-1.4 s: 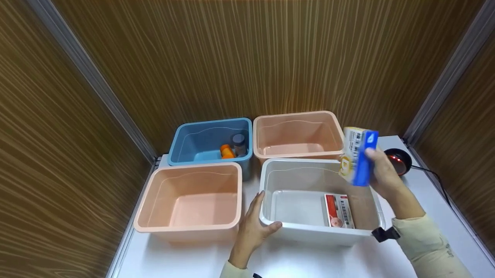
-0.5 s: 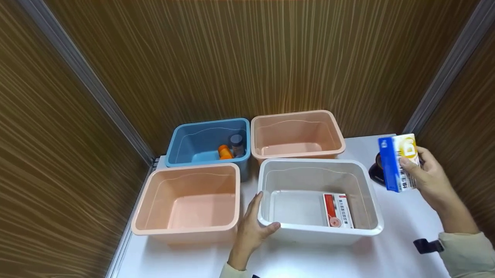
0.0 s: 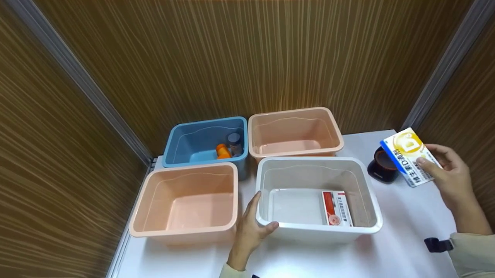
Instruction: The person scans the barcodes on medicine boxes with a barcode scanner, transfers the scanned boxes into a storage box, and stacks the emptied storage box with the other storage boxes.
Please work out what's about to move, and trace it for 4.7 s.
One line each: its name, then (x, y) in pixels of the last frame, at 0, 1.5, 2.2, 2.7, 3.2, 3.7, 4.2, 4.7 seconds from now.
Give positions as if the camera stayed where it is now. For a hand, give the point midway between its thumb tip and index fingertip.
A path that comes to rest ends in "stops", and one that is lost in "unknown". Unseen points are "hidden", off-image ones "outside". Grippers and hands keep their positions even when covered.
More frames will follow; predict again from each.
blue, white and yellow medicine box: (411, 158) (393, 186) (393, 167) (390, 149) (366, 131) (341, 121) (329, 116) (321, 115)
right hand: (421, 153) (402, 174) (408, 158) (402, 142) (378, 126) (355, 116) (340, 112) (331, 113)

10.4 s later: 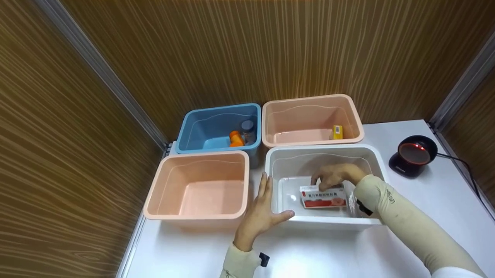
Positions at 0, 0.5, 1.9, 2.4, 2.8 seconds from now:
red and white medicine box: (323, 197) (312, 183) (305, 171) (307, 152) (318, 146)
right hand: (322, 189) (314, 173) (308, 160) (318, 143) (332, 141)

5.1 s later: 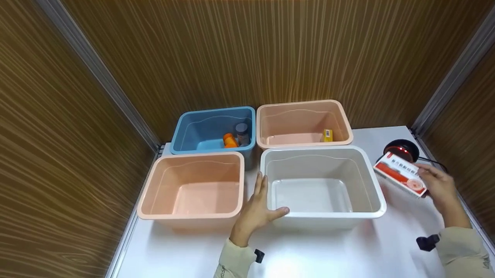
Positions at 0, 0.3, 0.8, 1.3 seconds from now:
red and white medicine box: (401, 174) (398, 149) (358, 122) (326, 114)
right hand: (417, 163) (416, 142) (374, 117) (341, 109)

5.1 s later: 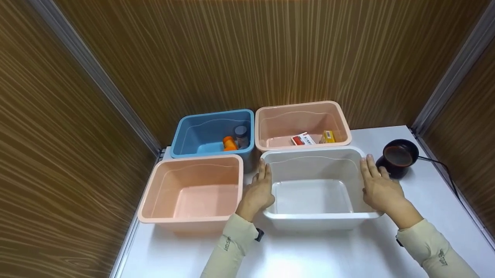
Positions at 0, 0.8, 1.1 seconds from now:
right hand: (366, 172) (373, 173) (376, 168)

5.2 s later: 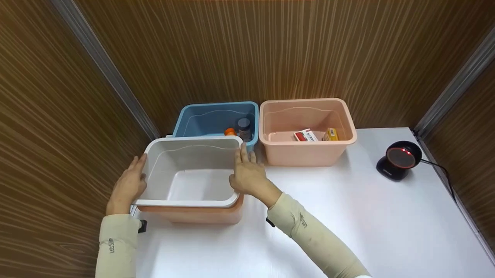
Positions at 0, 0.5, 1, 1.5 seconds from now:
right hand: (240, 159) (241, 163) (241, 164) (255, 164)

